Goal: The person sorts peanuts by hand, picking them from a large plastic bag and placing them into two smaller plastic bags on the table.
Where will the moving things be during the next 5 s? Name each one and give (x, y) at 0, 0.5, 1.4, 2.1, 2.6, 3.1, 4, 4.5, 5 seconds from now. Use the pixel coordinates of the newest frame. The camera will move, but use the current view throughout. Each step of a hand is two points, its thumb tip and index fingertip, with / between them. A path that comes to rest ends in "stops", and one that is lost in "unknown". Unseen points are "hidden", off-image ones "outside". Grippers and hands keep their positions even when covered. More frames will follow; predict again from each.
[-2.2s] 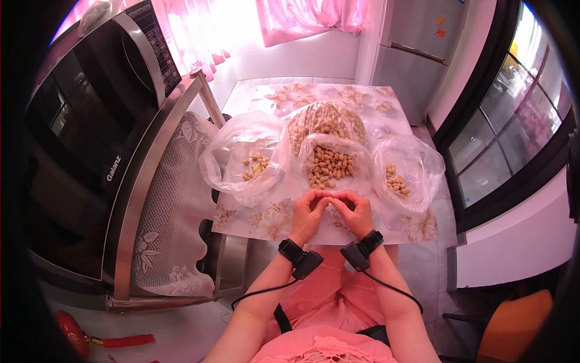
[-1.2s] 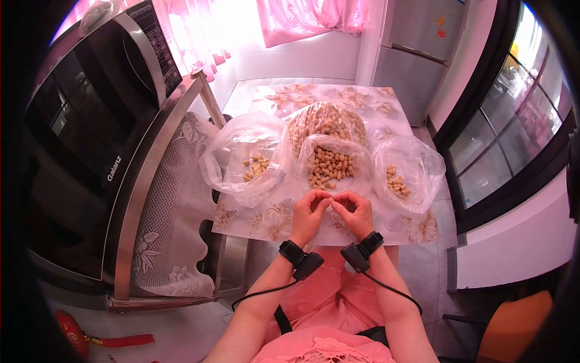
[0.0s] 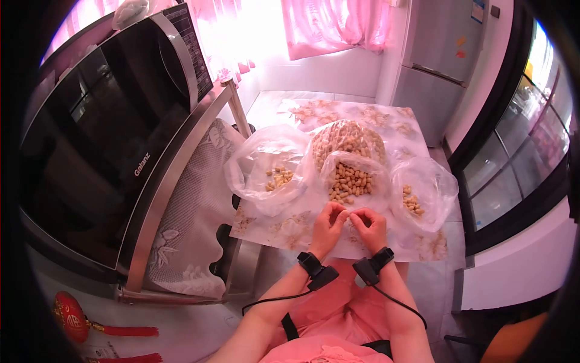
peanut in shell: hidden hidden (338, 205) (348, 212) stops
left hand: (345, 212)/(344, 211) (289, 176)/(283, 171) (334, 206)/(335, 202) (345, 215)/(345, 209) stops

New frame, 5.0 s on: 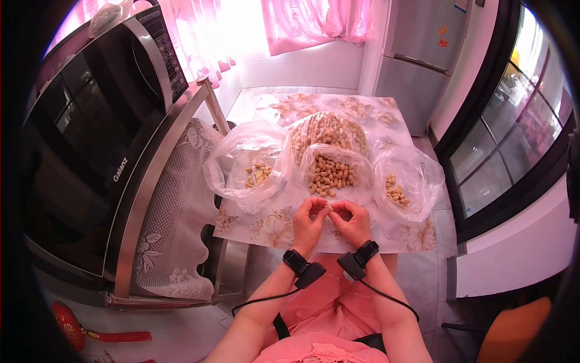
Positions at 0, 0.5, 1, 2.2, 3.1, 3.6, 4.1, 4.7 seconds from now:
peanut in shell: (332, 193) (332, 193) (332, 193) (332, 193) (332, 193) (332, 193) (333, 195) (331, 206)
left hand: (327, 209)/(324, 203) (326, 209)/(326, 203) (327, 207)/(325, 204) (328, 208)/(325, 205) (269, 165)/(264, 162) (325, 201)/(331, 192) (329, 196)/(330, 191) (328, 209)/(326, 203)

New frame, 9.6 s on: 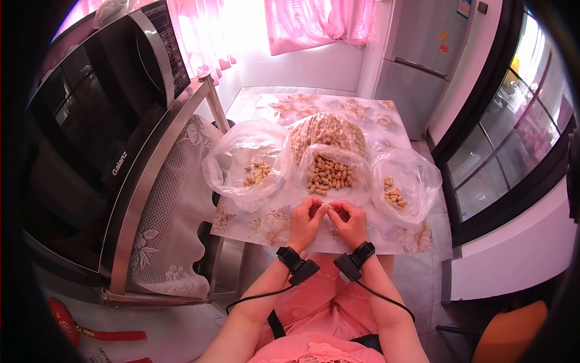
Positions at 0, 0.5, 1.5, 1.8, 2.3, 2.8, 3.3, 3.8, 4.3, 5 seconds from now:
peanut in shell: (326, 206) (327, 204) (326, 207) (326, 208) (326, 208) (328, 207) (317, 192) hidden hidden hidden
left hand: (325, 205)/(322, 205) (323, 206)/(324, 199) (324, 206)/(323, 203) (323, 207)/(323, 203) (321, 205)/(322, 200) (323, 205)/(322, 203) (307, 190)/(311, 193) (304, 188)/(303, 180) (320, 201)/(325, 195) (326, 209)/(323, 202)

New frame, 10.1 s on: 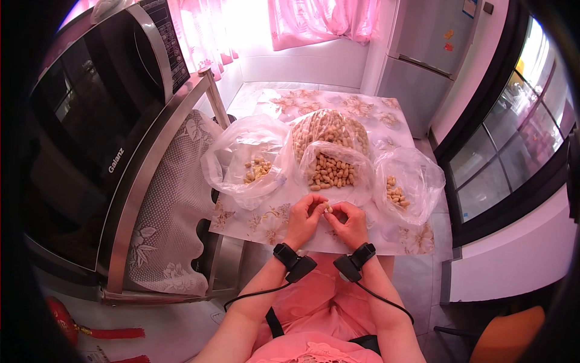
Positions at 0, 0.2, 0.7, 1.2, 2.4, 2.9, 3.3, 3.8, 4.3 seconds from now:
peanut in shell: (328, 209) (329, 210) (313, 191) hidden hidden hidden hidden hidden hidden
peanut in shell: (314, 188) (314, 188) (314, 188) (314, 188) (328, 204) stops
left hand: (323, 205)/(324, 202) (323, 205)/(324, 202) (308, 195)/(308, 191) (298, 188)/(298, 185) (326, 206)/(323, 201) stops

